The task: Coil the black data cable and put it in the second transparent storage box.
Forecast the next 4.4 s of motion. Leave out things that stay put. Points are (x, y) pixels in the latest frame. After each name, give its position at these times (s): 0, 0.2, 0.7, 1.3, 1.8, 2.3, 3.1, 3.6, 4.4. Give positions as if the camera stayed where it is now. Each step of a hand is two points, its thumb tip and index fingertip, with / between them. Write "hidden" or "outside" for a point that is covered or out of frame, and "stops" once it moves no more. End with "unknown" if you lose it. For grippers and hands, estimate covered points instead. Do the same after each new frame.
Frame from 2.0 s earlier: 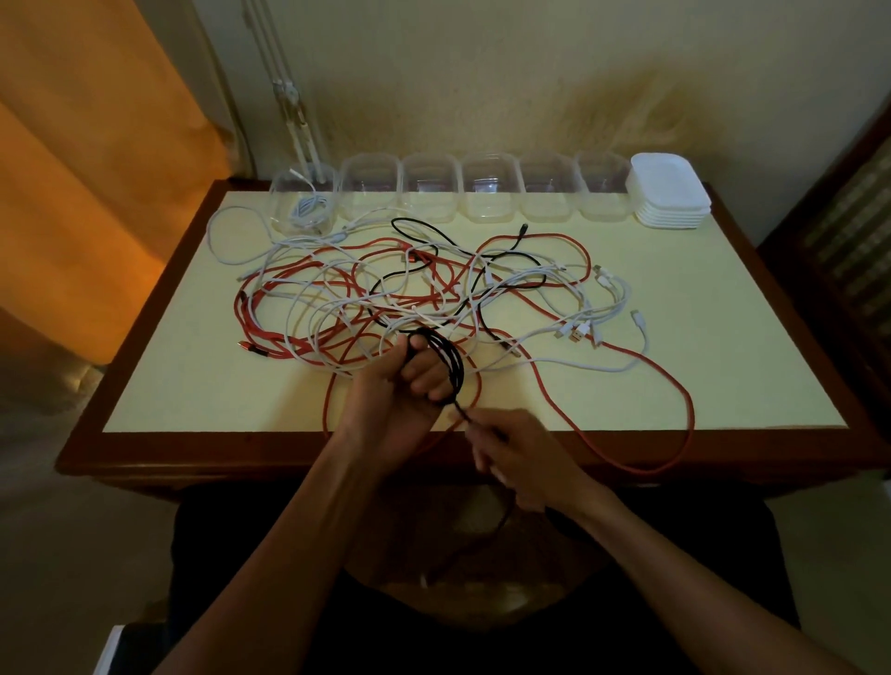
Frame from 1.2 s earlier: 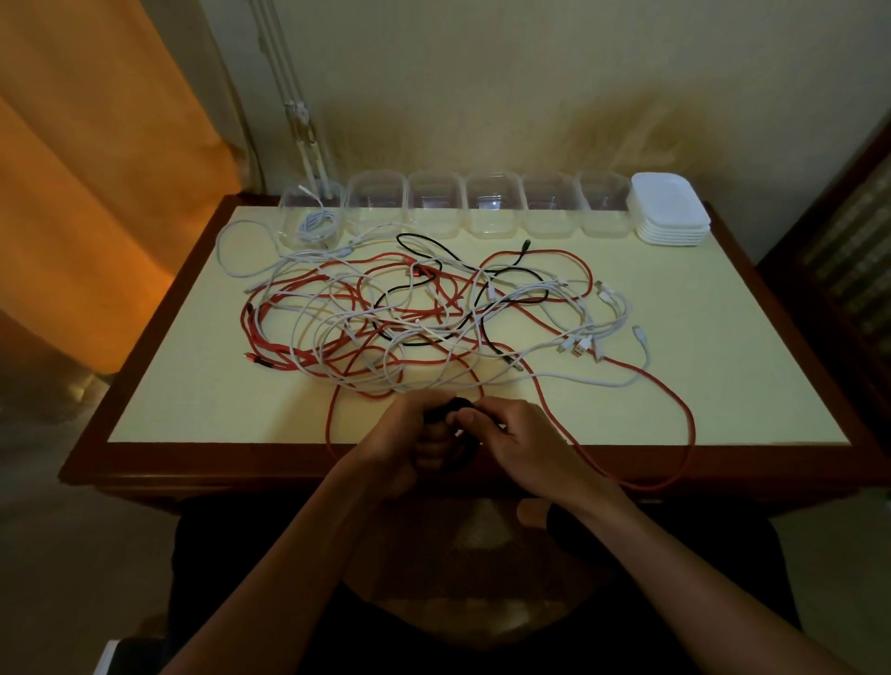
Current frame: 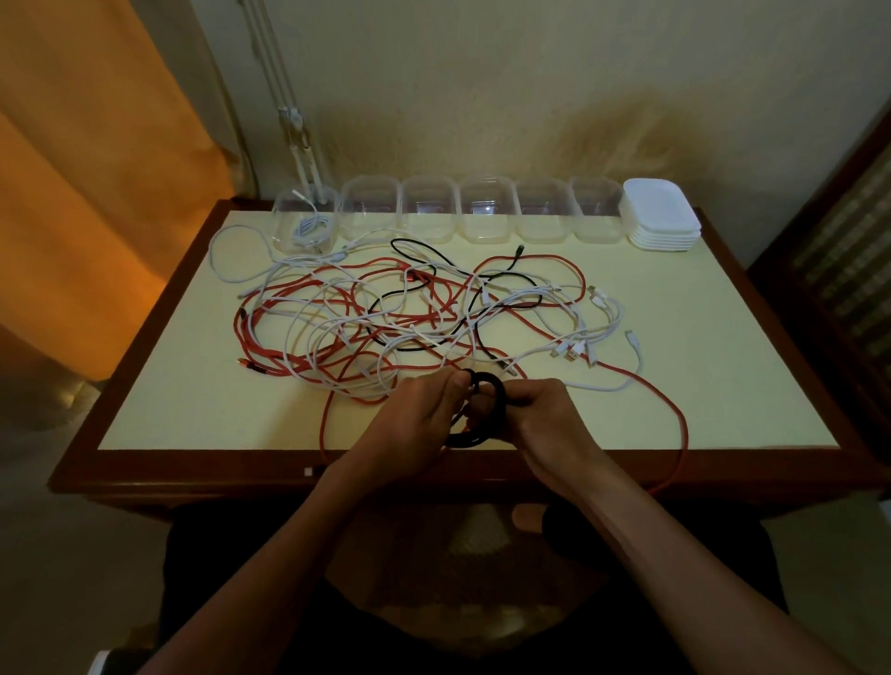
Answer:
black data cable: (477, 408) (470, 420) (475, 423) (446, 420) (455, 398) (473, 426) (480, 388) (468, 387) (450, 414)
left hand: (467, 370)/(467, 410) (460, 386)/(455, 417) (458, 399)/(451, 419) (430, 397)/(419, 412) (434, 371)/(442, 412) (458, 393)/(459, 408) (446, 406)/(451, 404) (445, 428)/(462, 416) (425, 391)/(448, 405)
right hand: (479, 397)/(463, 398) (492, 383)/(462, 391) (478, 400)/(458, 390) (477, 398)/(475, 416) (478, 391)/(472, 385) (477, 407)/(460, 407) (484, 398)/(488, 363) (485, 400)/(474, 382) (468, 415)/(476, 391)

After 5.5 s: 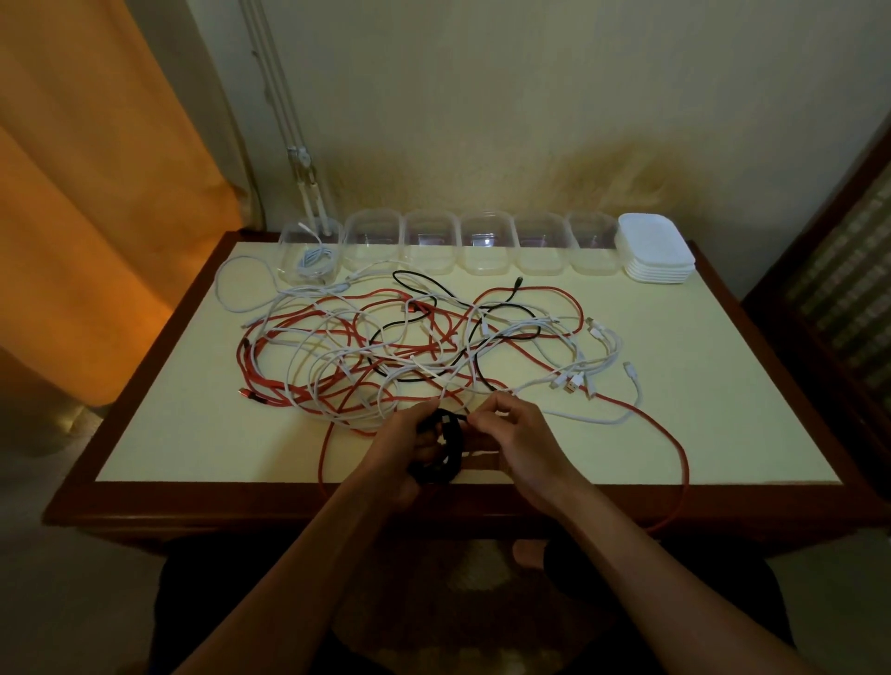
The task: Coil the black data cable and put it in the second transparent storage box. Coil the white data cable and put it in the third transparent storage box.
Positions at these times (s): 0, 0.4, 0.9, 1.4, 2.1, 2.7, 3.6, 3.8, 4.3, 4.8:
black data cable: (437, 447) (400, 354) (331, 243) (314, 251) stops
white data cable: hidden hidden hidden hidden hidden (459, 193) (527, 156) (557, 158) (574, 217) (562, 179)
left hand: (439, 403)/(448, 424) (362, 310)/(367, 321) (296, 266)/(280, 252) (300, 267)/(271, 244) (349, 296)/(350, 294) (466, 283)/(473, 279) (413, 202)/(427, 206) (430, 192)/(439, 195) (428, 280)/(448, 288) (427, 269)/(428, 295)
right hand: (468, 414)/(464, 427) (429, 326)/(424, 335) (349, 224)/(356, 236) (331, 227)/(321, 214) (417, 333)/(404, 328) (477, 185)/(465, 191) (620, 224)/(614, 216) (647, 205)/(638, 196) (632, 240)/(626, 229) (604, 209)/(597, 202)

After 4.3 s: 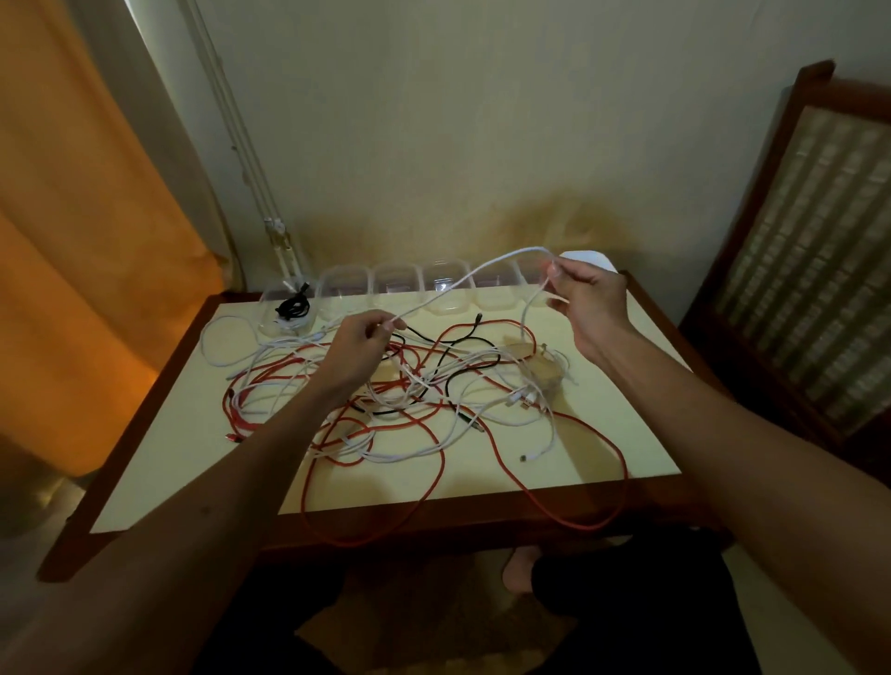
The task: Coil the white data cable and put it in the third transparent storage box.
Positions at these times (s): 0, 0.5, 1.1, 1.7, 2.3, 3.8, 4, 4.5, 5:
white data cable: (501, 259) (488, 231) (483, 409) (493, 387) (493, 321) (442, 450) (424, 461) (418, 450) (406, 482)
left hand: (388, 319)/(406, 325) (388, 311)/(391, 333) (408, 389)/(412, 388) (387, 367)/(382, 372) (419, 370)/(418, 378) (426, 441)/(433, 425) (412, 445)/(415, 431) (391, 448)/(406, 430) (393, 455)/(411, 447)
right hand: (550, 273)/(544, 266) (522, 251)/(515, 247) (466, 441)/(457, 403) (480, 373)/(465, 369) (497, 295)/(483, 294) (451, 449)/(451, 465) (436, 475)/(434, 488) (442, 491)/(432, 481) (430, 506)/(418, 498)

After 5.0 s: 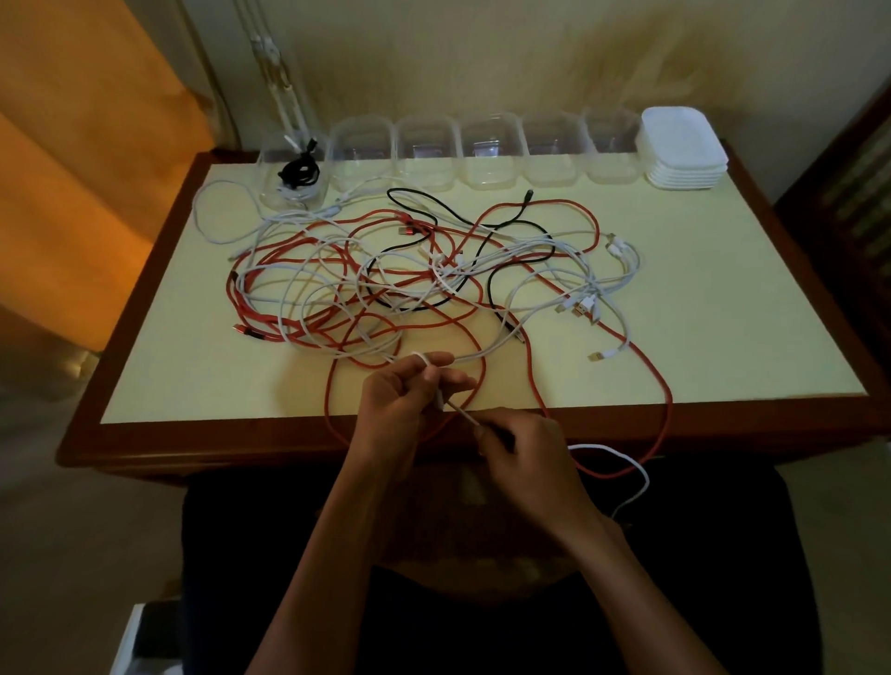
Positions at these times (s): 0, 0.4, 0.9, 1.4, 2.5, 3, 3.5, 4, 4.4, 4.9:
white data cable: (445, 397) (457, 385) (474, 385) (497, 407) (429, 394) (491, 406) (496, 405) (432, 374) (479, 411) (486, 423)
left hand: (430, 366)/(452, 358) (450, 371)/(474, 371) (469, 387)/(490, 399) (491, 399)/(520, 409) (407, 349)/(434, 359) (476, 388)/(488, 397) (479, 390)/(480, 396) (401, 333)/(422, 328) (462, 400)/(478, 415) (476, 393)/(480, 408)
right hand: (472, 424)/(457, 414) (473, 421)/(456, 420) (487, 402)/(499, 403) (507, 378)/(530, 374) (480, 405)/(462, 401) (494, 364)/(478, 354) (503, 383)/(488, 360) (490, 453)/(471, 436) (493, 398)/(484, 389) (497, 393)/(485, 370)

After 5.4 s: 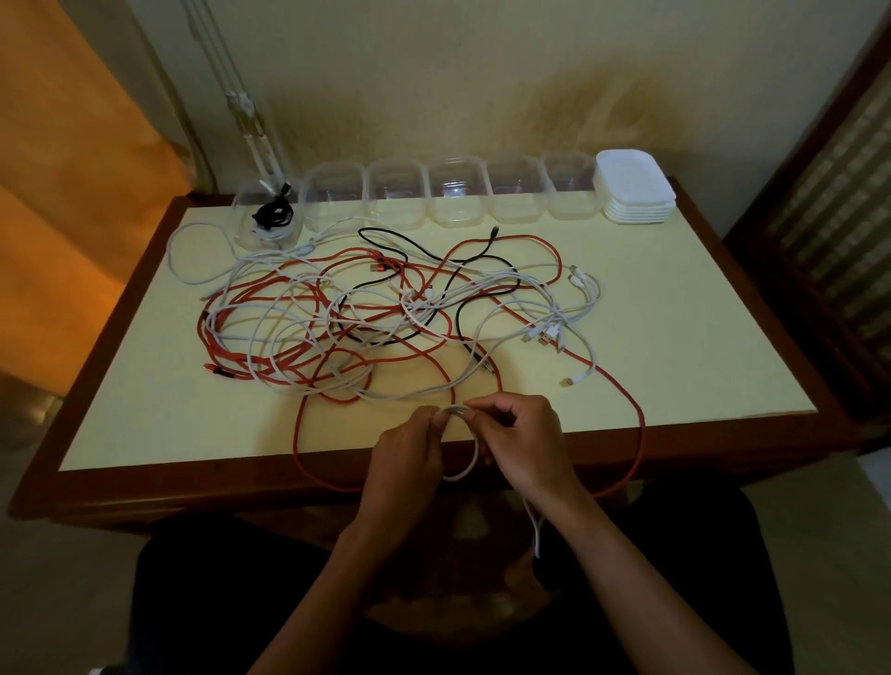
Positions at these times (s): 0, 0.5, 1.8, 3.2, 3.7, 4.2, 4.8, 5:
white data cable: (459, 443) (451, 446) (449, 423) (452, 428) (464, 445) (463, 439) (479, 417) (480, 419)
left hand: (441, 415)/(453, 421) (430, 415)/(438, 431) (430, 406)/(430, 411) (428, 403)/(438, 419) (450, 422)/(446, 416) (455, 406)/(429, 448) (437, 443)/(441, 421) (428, 422)/(447, 433)
right hand: (464, 409)/(459, 401) (468, 421)/(464, 412) (458, 425)/(449, 441) (475, 430)/(465, 423) (479, 427)/(462, 429) (482, 435)/(472, 406) (503, 427)/(488, 412) (506, 424)/(491, 409)

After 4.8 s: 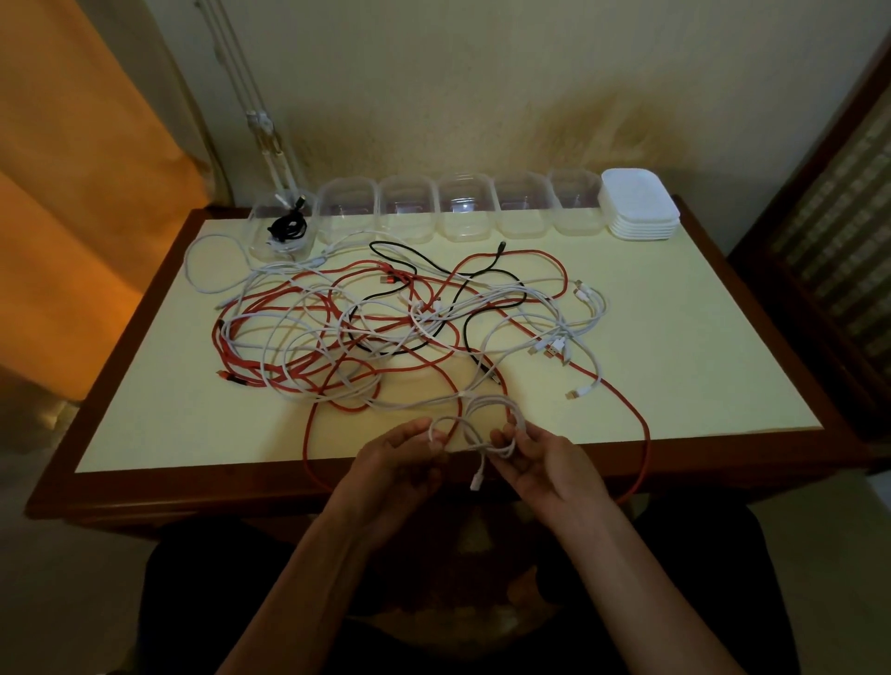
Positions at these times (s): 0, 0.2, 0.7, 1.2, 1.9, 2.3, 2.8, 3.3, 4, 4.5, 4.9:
white data cable: (486, 427) (487, 429) (497, 420) (480, 421) (479, 429) (480, 407) (453, 434) (451, 447) (466, 437) (460, 420) (455, 436)
left hand: (445, 452)/(448, 430) (436, 431)/(454, 442) (406, 427)/(429, 430) (398, 423)/(421, 423) (418, 425)/(438, 426) (404, 444)/(431, 439) (438, 447)/(465, 427) (432, 419)/(444, 410) (463, 417)/(471, 426) (441, 415)/(461, 409) (440, 420)/(454, 410)
right hand: (509, 438)/(494, 422) (512, 435)/(498, 419) (523, 430)/(505, 411) (503, 433)/(494, 414) (507, 436)/(495, 420) (510, 413)/(495, 388) (477, 436)/(458, 416) (469, 439)/(481, 407) (509, 375)/(498, 374) (509, 394)/(501, 400) (464, 409)/(470, 413)

